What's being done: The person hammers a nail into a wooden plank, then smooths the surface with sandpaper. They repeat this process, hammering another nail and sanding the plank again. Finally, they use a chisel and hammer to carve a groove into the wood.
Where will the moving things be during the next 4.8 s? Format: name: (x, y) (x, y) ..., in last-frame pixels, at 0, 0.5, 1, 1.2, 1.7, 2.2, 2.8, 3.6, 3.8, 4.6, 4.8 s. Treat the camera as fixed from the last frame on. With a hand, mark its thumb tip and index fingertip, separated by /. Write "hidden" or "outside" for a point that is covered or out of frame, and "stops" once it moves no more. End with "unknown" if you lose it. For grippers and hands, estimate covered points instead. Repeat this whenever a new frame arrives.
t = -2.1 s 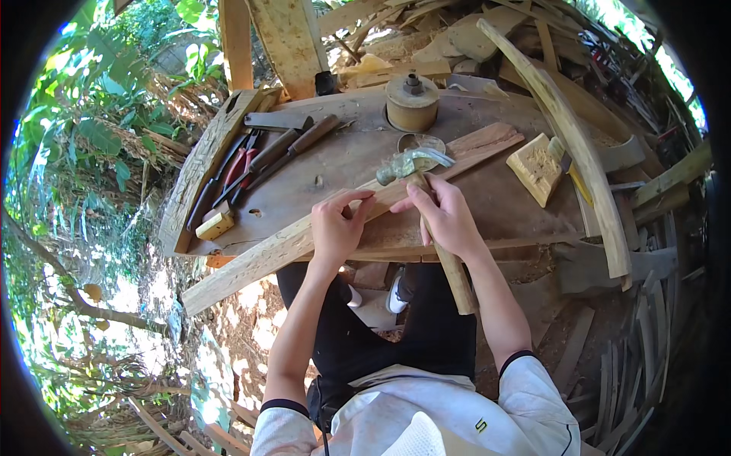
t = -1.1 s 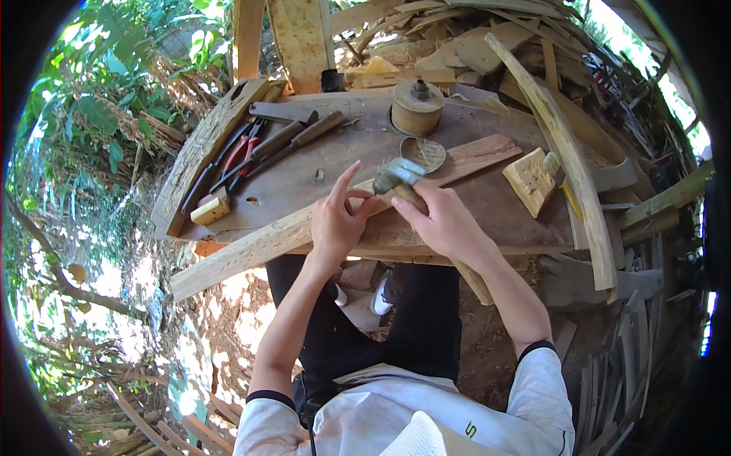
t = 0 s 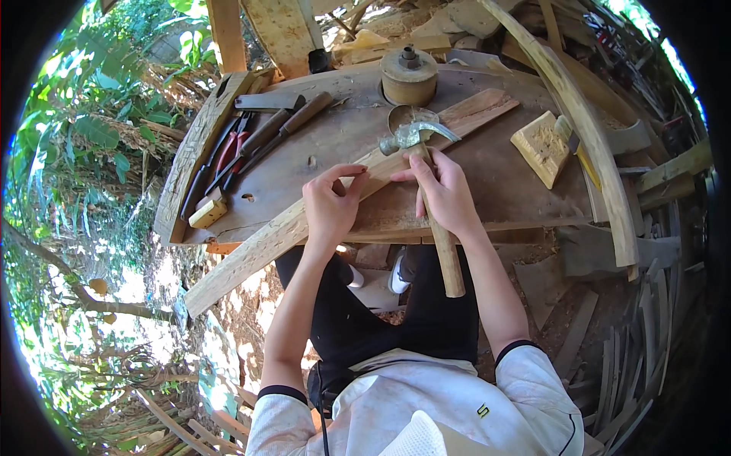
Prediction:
claw hammer with wooden handle: (434, 198) (434, 196) (430, 207) (440, 199) (440, 206) (443, 199) (448, 199) (458, 197) (457, 196) (573, 162) (575, 160)
left hand: (363, 175)/(360, 169) (360, 178)/(346, 147) (361, 180)/(343, 142) (360, 179)/(351, 152) (352, 171)/(352, 166) (338, 155)/(326, 142) (381, 208)/(356, 162) (425, 163)/(419, 139) (423, 162)/(415, 136) (405, 154)/(398, 137) (407, 155)/(400, 137)
right hand: (415, 155)/(406, 159) (405, 164)/(400, 171) (384, 180)/(392, 173) (404, 161)/(401, 175) (416, 163)/(405, 166) (430, 155)/(416, 157) (446, 151)/(432, 145) (471, 149)/(453, 137) (469, 150)/(453, 138) (565, 131)/(573, 114) (565, 132)/(574, 116)

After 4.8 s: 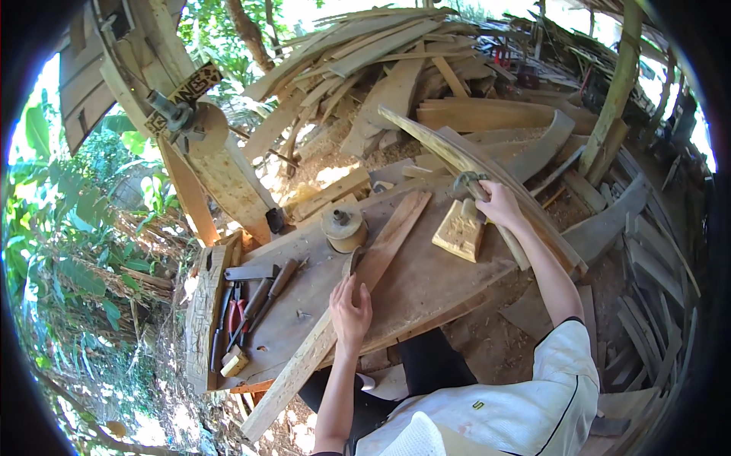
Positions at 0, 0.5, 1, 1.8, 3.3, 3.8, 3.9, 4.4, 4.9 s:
long flat wooden plank: (339, 312) (339, 312) (339, 312) (339, 312) (338, 330) (327, 350) stops
round sandpaper disc: (352, 263) (351, 265) (351, 262) (350, 260) (352, 286) (359, 263) (368, 249) (373, 241) (355, 267)
left hand: (362, 286)/(353, 275) (364, 286)/(354, 275) (362, 284)/(353, 274) (360, 285)/(350, 273) (261, 412)/(265, 400) outside/(226, 440) outside/(222, 443) outside outside
right hand: (477, 202)/(480, 182) (470, 201)/(476, 191) (478, 208)/(475, 192) (494, 214)/(495, 194) (348, 307)/(339, 291) (363, 285)/(351, 269) (367, 274)/(354, 261) (375, 260)/(363, 250) (359, 281)/(344, 274)

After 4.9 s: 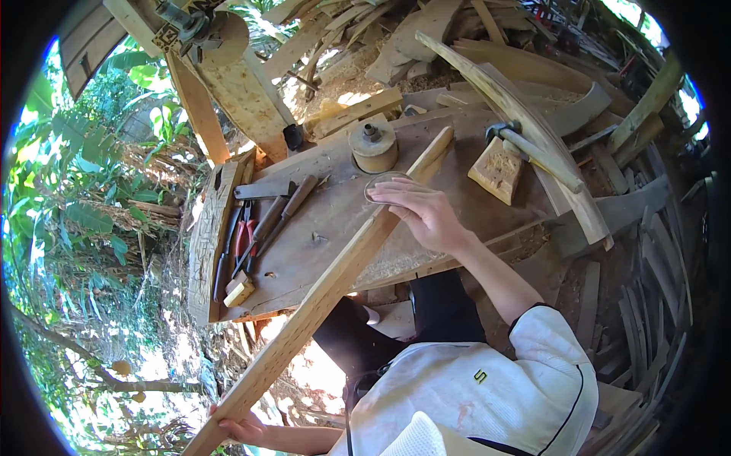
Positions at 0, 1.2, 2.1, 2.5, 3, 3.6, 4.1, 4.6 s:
long flat wooden plank: (337, 280) (325, 281) (335, 281) (328, 265) (325, 271) (324, 269) (324, 271) (321, 296)
round sandpaper disc: (388, 188) (374, 192) (401, 209) (403, 185) (417, 157) (425, 149) (405, 175) (364, 219)
left hand: (216, 424)/(204, 403) (232, 429)/(215, 406) (244, 420)/(225, 397) (211, 387)/(210, 367) (217, 407)/(208, 379) (209, 396)/(206, 373) (212, 401)/(202, 378) (229, 436)/(192, 407)
right hand: (391, 204)/(376, 194) (381, 210)/(368, 197) (411, 217)/(400, 202) (402, 196)/(393, 180) (416, 165)/(409, 153) (423, 159)/(414, 149) (403, 182)/(396, 171) (366, 228)/(355, 213)

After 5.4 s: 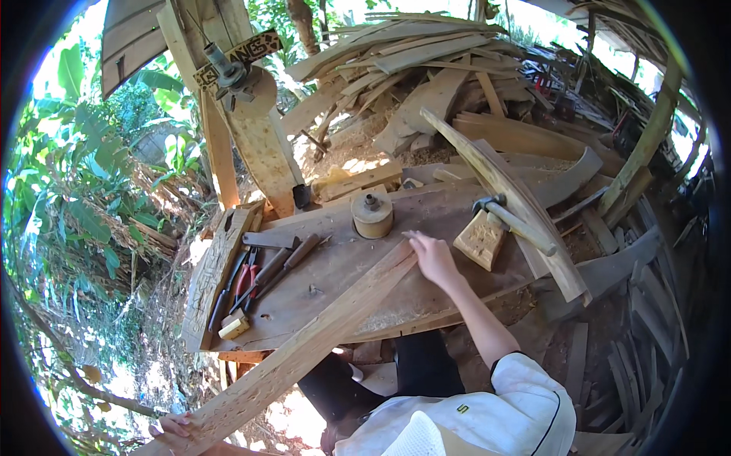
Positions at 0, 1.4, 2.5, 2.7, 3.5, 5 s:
long flat wooden plank: (302, 351) (305, 359) (433, 156) (408, 192) (393, 264) (367, 295)
round sandpaper disc: (415, 237) (376, 294) (342, 315) (335, 327) hidden hidden
left hand: outside/(156, 431) outside/(146, 438) (336, 353)/(332, 337) (333, 358)/(342, 347) (324, 367)/(345, 368) (290, 391)/(298, 404)
right hand: (409, 244)/(406, 240) (380, 316)/(366, 293) (364, 319)/(358, 316) (359, 326)/(351, 325) (369, 351)/(358, 349) (379, 301)/(364, 295)

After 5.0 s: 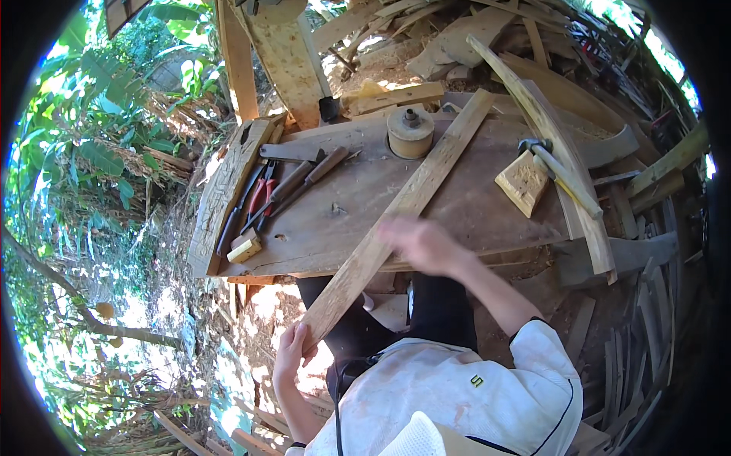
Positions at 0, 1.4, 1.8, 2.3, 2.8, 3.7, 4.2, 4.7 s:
long flat wooden plank: (394, 221) (360, 258) (355, 262) (347, 265) (343, 264) (361, 253) (397, 240) (387, 236)
round sandpaper disc: hidden (407, 200) (396, 215) hidden hidden (400, 213) (436, 194) (372, 249)
left hand: (300, 321)/(307, 336) (258, 393)/(241, 356) (253, 393)/(239, 358) (232, 393)/(215, 364) (222, 382)/(207, 362) (262, 379)/(245, 345) (307, 368)/(298, 336) (303, 360)/(308, 342)
right hand: (408, 229)/(392, 221) (408, 211)/(398, 200) (408, 212)/(397, 202) (411, 186)/(403, 174) (439, 165)/(434, 154) (408, 216)/(397, 203) (411, 225)/(405, 214) (374, 264)/(362, 255)

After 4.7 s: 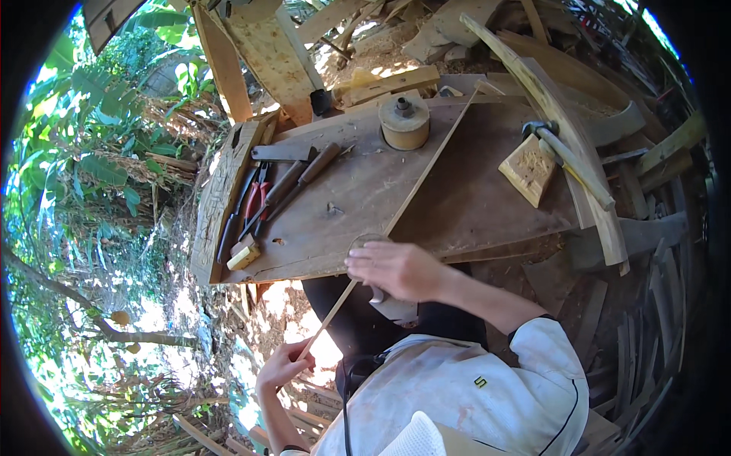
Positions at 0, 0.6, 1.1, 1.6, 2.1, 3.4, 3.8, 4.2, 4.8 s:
long flat wooden plank: (388, 230) (378, 229) (399, 204) (394, 221) (367, 256) (363, 250) (353, 254) (380, 234) (398, 212)
round sandpaper disc: (370, 251) (355, 251) (336, 298) hidden hidden (452, 152) (431, 172) (368, 250) (349, 273)
left hand: (309, 363)/(315, 343) (312, 358)/(311, 347) (331, 338)/(332, 342) (314, 356)/(315, 366) (273, 399)/(274, 393) (244, 359)/(247, 371) (215, 348)/(228, 369) (256, 341)/(266, 349) (282, 323)/(296, 315)
right hand: (373, 266)/(359, 258) (360, 269)/(349, 261) (342, 316)/(330, 311) (398, 207)/(390, 198) (402, 202)/(395, 195) (437, 170)/(430, 159) (437, 180)/(423, 172) (367, 272)/(349, 260) (351, 293)/(335, 279)

